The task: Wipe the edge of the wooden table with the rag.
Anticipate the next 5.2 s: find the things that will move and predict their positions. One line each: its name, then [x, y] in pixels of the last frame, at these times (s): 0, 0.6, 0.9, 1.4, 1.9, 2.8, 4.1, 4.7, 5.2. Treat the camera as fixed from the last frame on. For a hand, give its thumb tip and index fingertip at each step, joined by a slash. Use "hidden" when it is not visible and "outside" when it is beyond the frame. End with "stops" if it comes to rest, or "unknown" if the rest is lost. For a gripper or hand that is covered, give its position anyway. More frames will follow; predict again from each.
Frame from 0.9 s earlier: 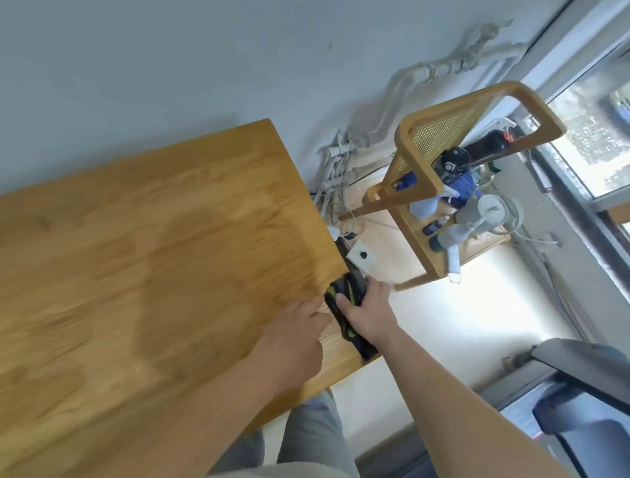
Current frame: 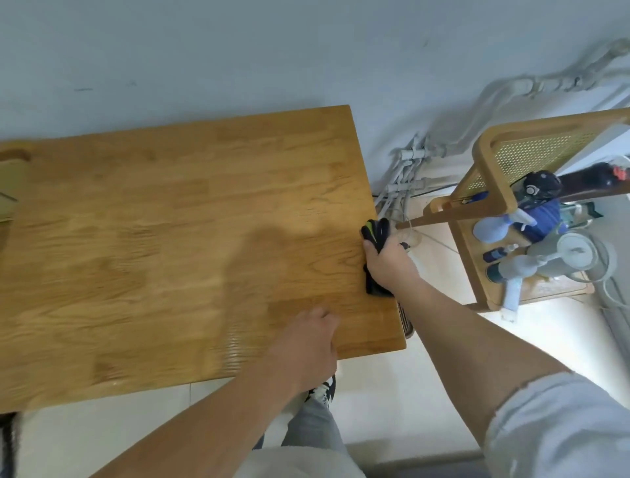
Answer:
dark gray and green rag: [376, 251] [394, 337] [290, 358] [333, 354] [361, 352] [119, 393] outside outside outside
left hand: [328, 336]/[339, 321] [293, 352]/[309, 328] [205, 350]/[230, 332] [175, 386]/[205, 366] [210, 378]/[237, 355] [49, 390]/[72, 386] outside outside outside
right hand: [368, 239]/[385, 243] [395, 324]/[413, 344] [278, 346]/[287, 366] [331, 340]/[359, 361] [365, 336]/[383, 357] [107, 382]/[130, 394] outside outside/[7, 311] outside/[12, 302]

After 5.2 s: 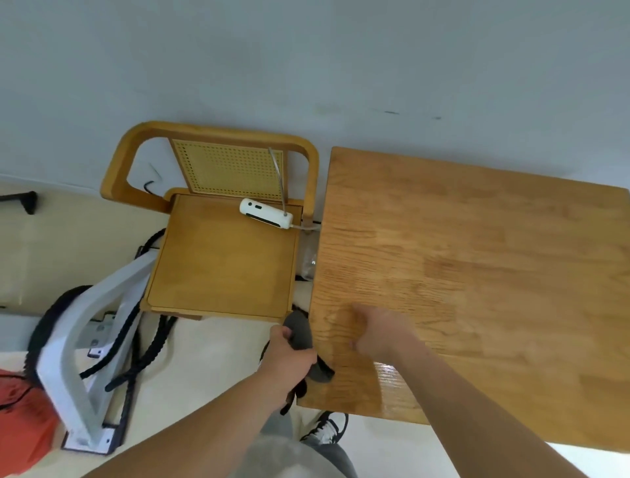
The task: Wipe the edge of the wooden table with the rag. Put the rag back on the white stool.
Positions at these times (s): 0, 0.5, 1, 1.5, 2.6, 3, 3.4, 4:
dark gray and green rag: [302, 350] [312, 274] [327, 182] [334, 155] [329, 397] [119, 425] outside outside
left hand: [314, 353]/[295, 331] [316, 271]/[305, 254] [328, 167]/[328, 169] [339, 177]/[344, 158] [325, 374]/[334, 354] [86, 428]/[111, 390] outside outside
right hand: [354, 342]/[350, 306] [345, 233]/[347, 192] [349, 234]/[347, 188] [344, 236]/[351, 186] [360, 342]/[344, 340] [70, 381]/[112, 354] outside outside

